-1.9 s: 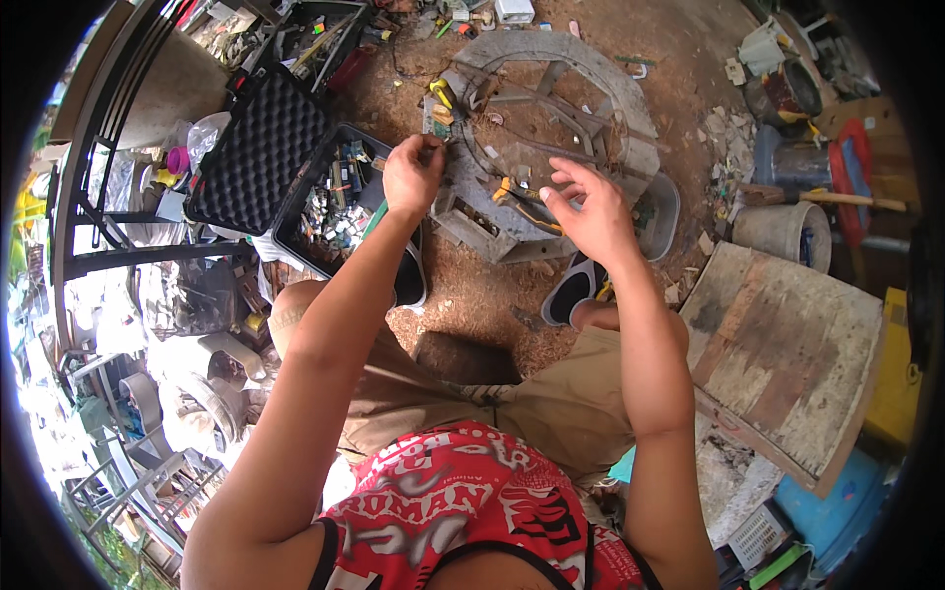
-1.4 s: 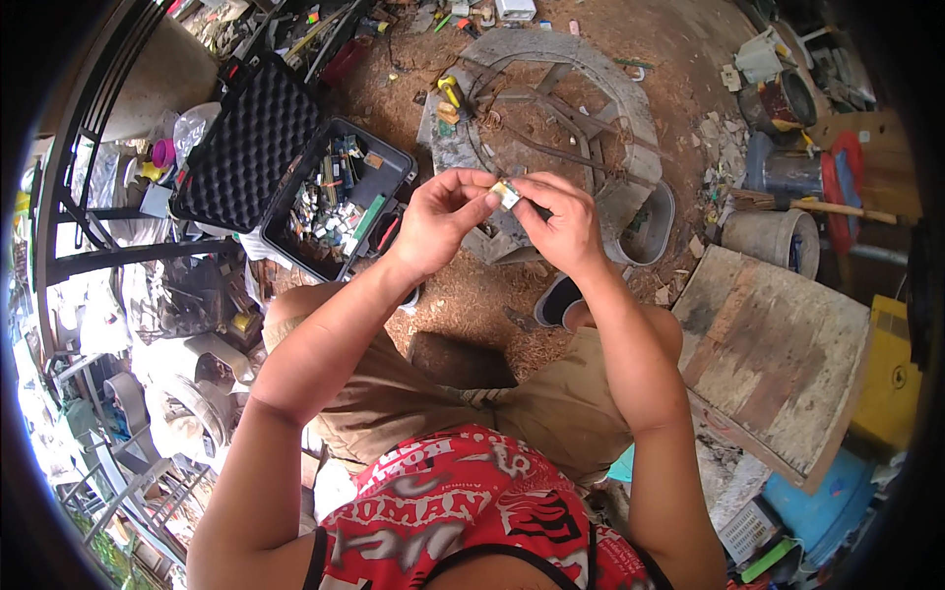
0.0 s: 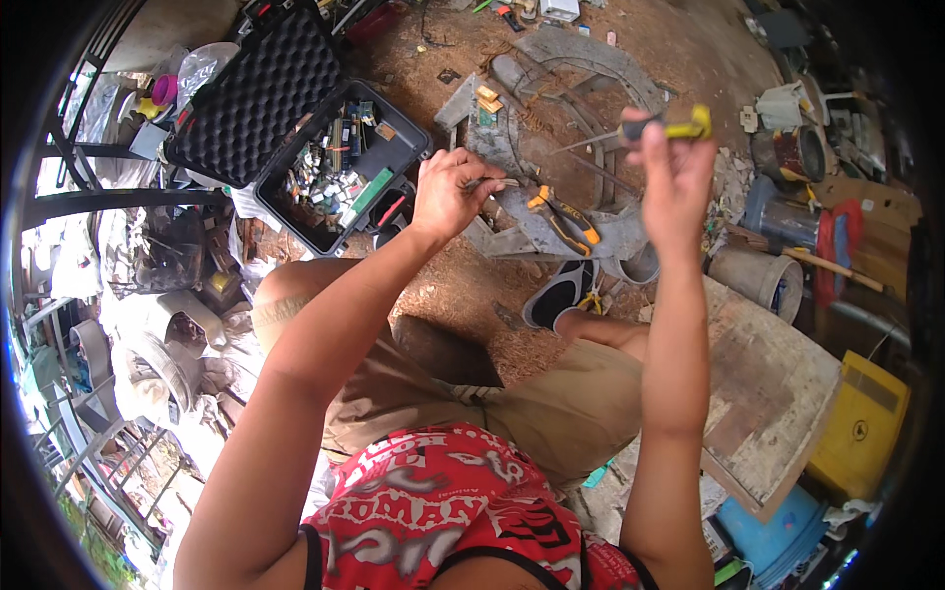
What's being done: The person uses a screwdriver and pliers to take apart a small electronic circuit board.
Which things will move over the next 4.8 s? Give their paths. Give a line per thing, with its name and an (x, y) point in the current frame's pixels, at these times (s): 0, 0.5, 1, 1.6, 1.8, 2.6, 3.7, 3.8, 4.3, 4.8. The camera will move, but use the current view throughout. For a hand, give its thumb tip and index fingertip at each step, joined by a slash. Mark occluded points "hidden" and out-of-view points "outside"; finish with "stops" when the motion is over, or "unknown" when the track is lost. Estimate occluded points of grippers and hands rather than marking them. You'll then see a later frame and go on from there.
yellow and black screwdriver: (638, 131) (556, 171) (551, 174) (547, 164) (540, 160) (552, 157) (553, 170) (552, 168) (605, 244) (602, 265)
orange and black pliers: (558, 215) (558, 215) (558, 215) (558, 215) (579, 218) (772, 262) (667, 180) (663, 195) (545, 211) (565, 230)
left hand: (499, 187)/(498, 175) (496, 188)/(495, 176) (495, 188)/(499, 176) (507, 190)/(499, 180) (509, 186)/(499, 180) (515, 185)/(503, 180) (515, 186)/(504, 180) (514, 186)/(501, 181) (540, 179)/(532, 166) (549, 182)/(558, 150)
right hand: (647, 126)/(663, 109) (548, 179)/(582, 142) (545, 183)/(572, 141) (533, 174)/(558, 132) (530, 181)/(579, 120) (680, 243)/(724, 188) (635, 215)/(679, 170) (636, 216)/(667, 188) (551, 234)/(579, 193) (602, 286)/(612, 238)

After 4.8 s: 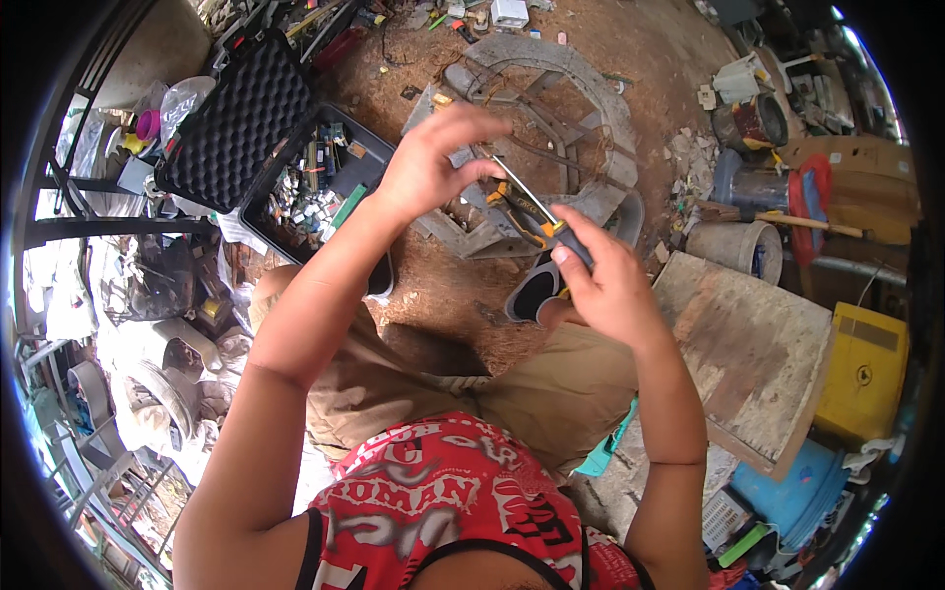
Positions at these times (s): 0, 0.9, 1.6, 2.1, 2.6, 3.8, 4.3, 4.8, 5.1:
small circuit board: hidden (484, 140) (482, 131) (492, 126) (492, 129) (476, 119) (475, 119) (484, 120) (485, 118)
yellow and black screwdriver: (555, 230) (552, 225) (582, 224) (568, 198) (528, 179) (527, 168) (520, 165) (548, 156) (547, 158)
left hand: (497, 165)/(501, 136) (488, 145)/(492, 127) (459, 131)/(483, 112) (471, 123)/(498, 102) (478, 119)/(487, 111) (458, 102)/(491, 96) (487, 120)/(484, 103) (494, 127)/(496, 104) (493, 125)/(492, 97)
right hand: (558, 249)/(561, 206) (556, 239)/(554, 200) (588, 242)/(578, 200) (584, 236)/(575, 194) (545, 234)/(540, 188) (555, 222)/(543, 175) (546, 218)/(536, 172) (582, 195)/(562, 157) (577, 200)/(566, 155)

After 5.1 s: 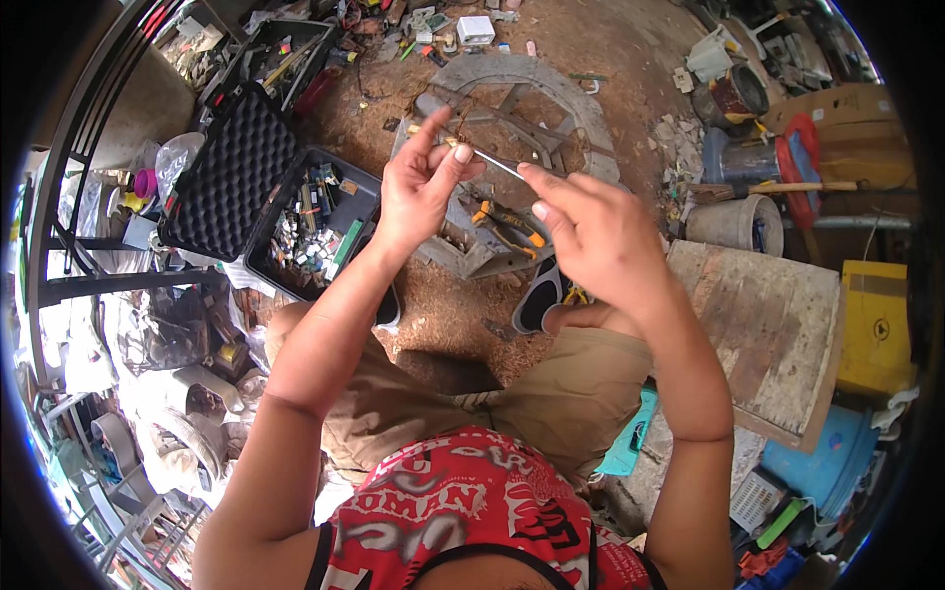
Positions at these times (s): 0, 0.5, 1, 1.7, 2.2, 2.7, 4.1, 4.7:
small circuit board: (453, 143) (458, 152) (457, 148) (497, 173) (496, 168) (457, 149) stops
yellow and black screwdriver: (512, 173) (497, 184) (492, 190) (526, 165) (517, 152) (552, 206) (505, 194) (492, 183)
left hand: (461, 149)/(459, 122) (467, 156)/(467, 124) (450, 148)/(473, 158) (491, 195)/(494, 162) (485, 186)/(493, 152) (447, 157)/(460, 135) (467, 172)/(469, 138) (462, 155)/(472, 134)
right hand: (547, 209)/(530, 167) (529, 227)/(516, 189) (519, 229)/(506, 194) (495, 183)/(507, 155) (504, 166)/(504, 144) (545, 226)/(544, 199) (541, 239)/(518, 192) (531, 227)/(507, 180)

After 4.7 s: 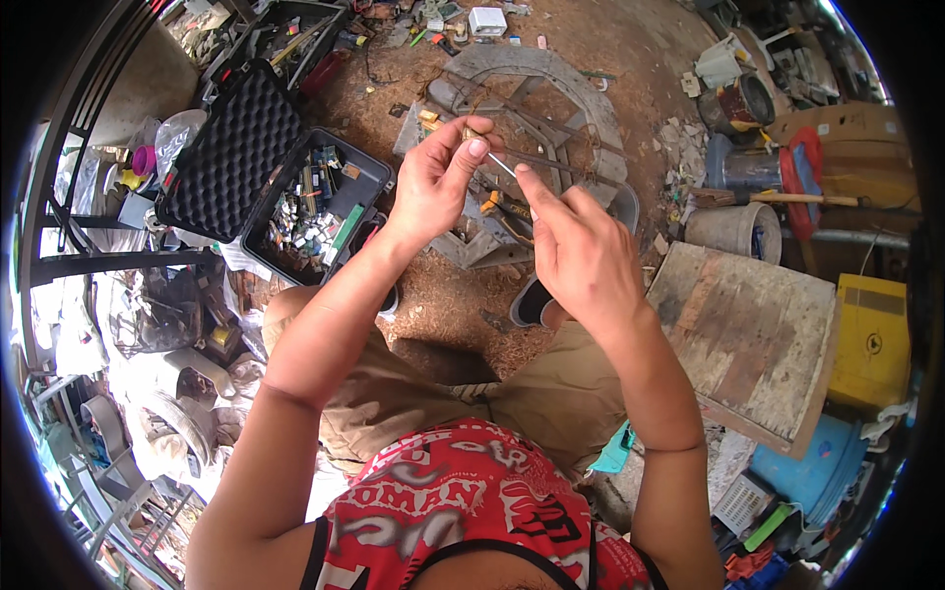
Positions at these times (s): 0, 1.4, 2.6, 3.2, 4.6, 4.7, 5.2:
small circuit board: (475, 137) (492, 143) (497, 159) (505, 157) (504, 170) (500, 167) (503, 159)
yellow and black screwdriver: (511, 171) (537, 177) (531, 191) (548, 180) (548, 180) (546, 178) (535, 184)
left hand: (481, 142)/(490, 121) (500, 151)/(506, 138) (497, 171)/(491, 169) (495, 159)/(499, 133) (502, 183)/(505, 156) (498, 178)/(500, 154) (488, 167)/(494, 149)
right hand: (547, 218)/(526, 169) (568, 214)/(556, 184) (505, 166)/(503, 149) (519, 156)/(517, 140) (516, 158)/(513, 160) (512, 158)/(511, 155) (504, 168)/(518, 161)

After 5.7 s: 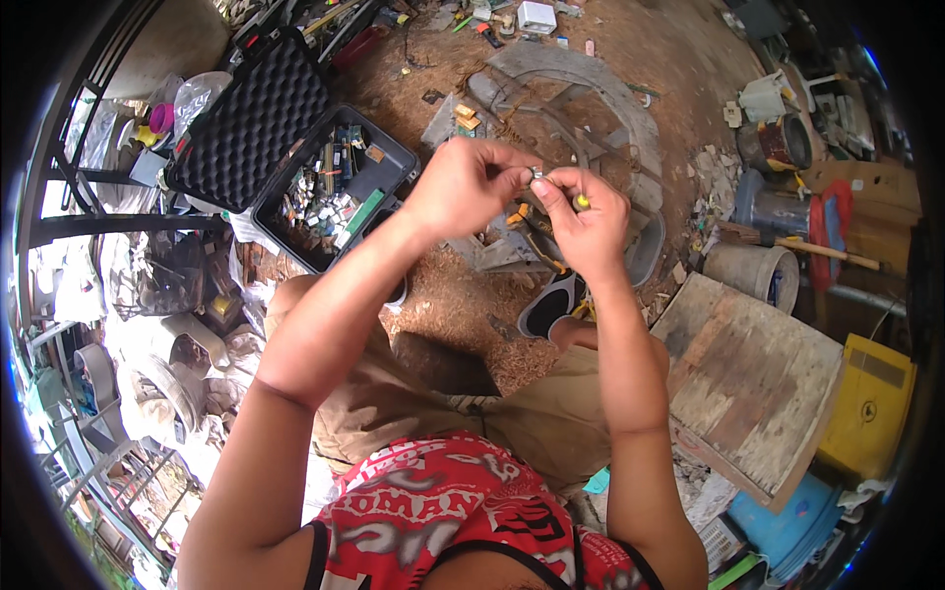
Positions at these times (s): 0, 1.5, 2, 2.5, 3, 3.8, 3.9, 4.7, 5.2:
small circuit board: (534, 173) (487, 89) (496, 107) (518, 126) (520, 137) (538, 174) (532, 165) (541, 144) (543, 135)
yellow and black screwdriver: (580, 201) (521, 192) stops
orange and black pliers: (530, 227) (529, 229) (563, 257) (587, 160) (575, 169) (595, 215) (591, 209) (587, 185) (588, 181)
left hand: (521, 174)/(525, 167) (470, 93)/(478, 78) (489, 112)/(498, 87) (508, 136)/(519, 111) (511, 152)/(522, 124) (517, 179)/(533, 167) (513, 177)/(529, 165) (520, 162)/(523, 111) (531, 151)/(523, 112)
right hand: (537, 183)/(552, 178) (531, 265)/(551, 227) (579, 288)/(561, 292) (635, 222)/(628, 172) (624, 218)/(618, 183) (637, 262)/(617, 262) (637, 257)/(613, 247) (633, 243)/(624, 199) (622, 231)/(626, 216)

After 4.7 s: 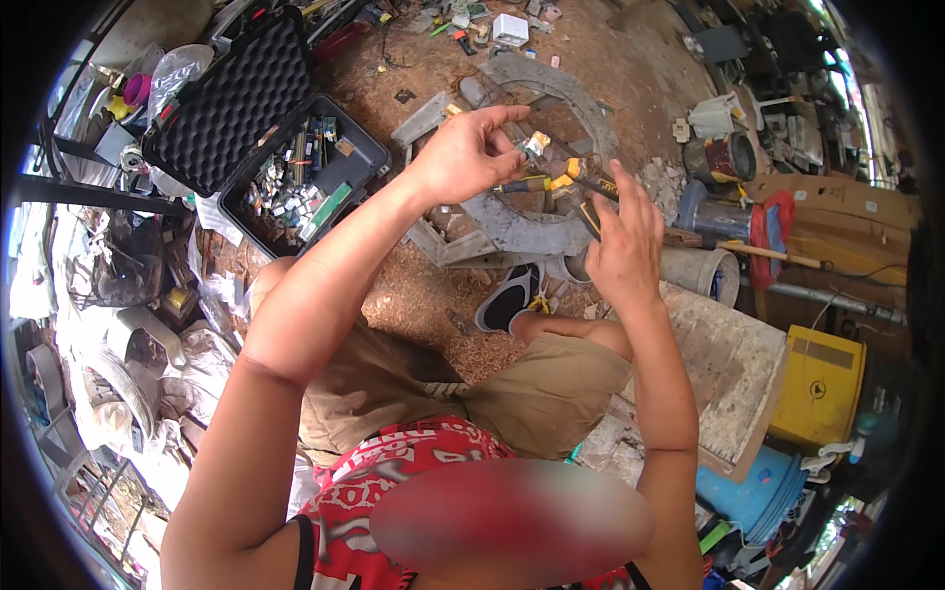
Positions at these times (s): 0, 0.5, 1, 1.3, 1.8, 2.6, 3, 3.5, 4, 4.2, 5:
small circuit board: (536, 145) (539, 137) (529, 163) (537, 177) (519, 137) (535, 147) (540, 155) (549, 142) (547, 146) (551, 147) (540, 166)
orange and black pliers: (577, 181) (577, 179) (579, 211) (571, 228) (561, 208) (572, 209) (573, 214) (581, 198) (577, 186) (580, 189) (565, 228)
left hand: (518, 159)/(522, 115) (530, 149)/(520, 116) (529, 155)/(531, 112) (537, 166)/(544, 129) (515, 130)/(513, 97) (526, 141)/(530, 109) (529, 150)/(533, 117) (536, 149)/(531, 118) (528, 152)/(518, 117) (529, 155)/(522, 119) (534, 160)/(545, 139)
right hand: (607, 233)/(601, 197) (598, 224)/(603, 211) (591, 265)/(585, 266) (588, 289)/(592, 287) (566, 266)/(545, 221) (572, 277)/(541, 229) (580, 284)/(545, 237) (591, 242)/(583, 213) (597, 241)/(588, 198) (597, 238)/(590, 214) (564, 300)/(571, 293)

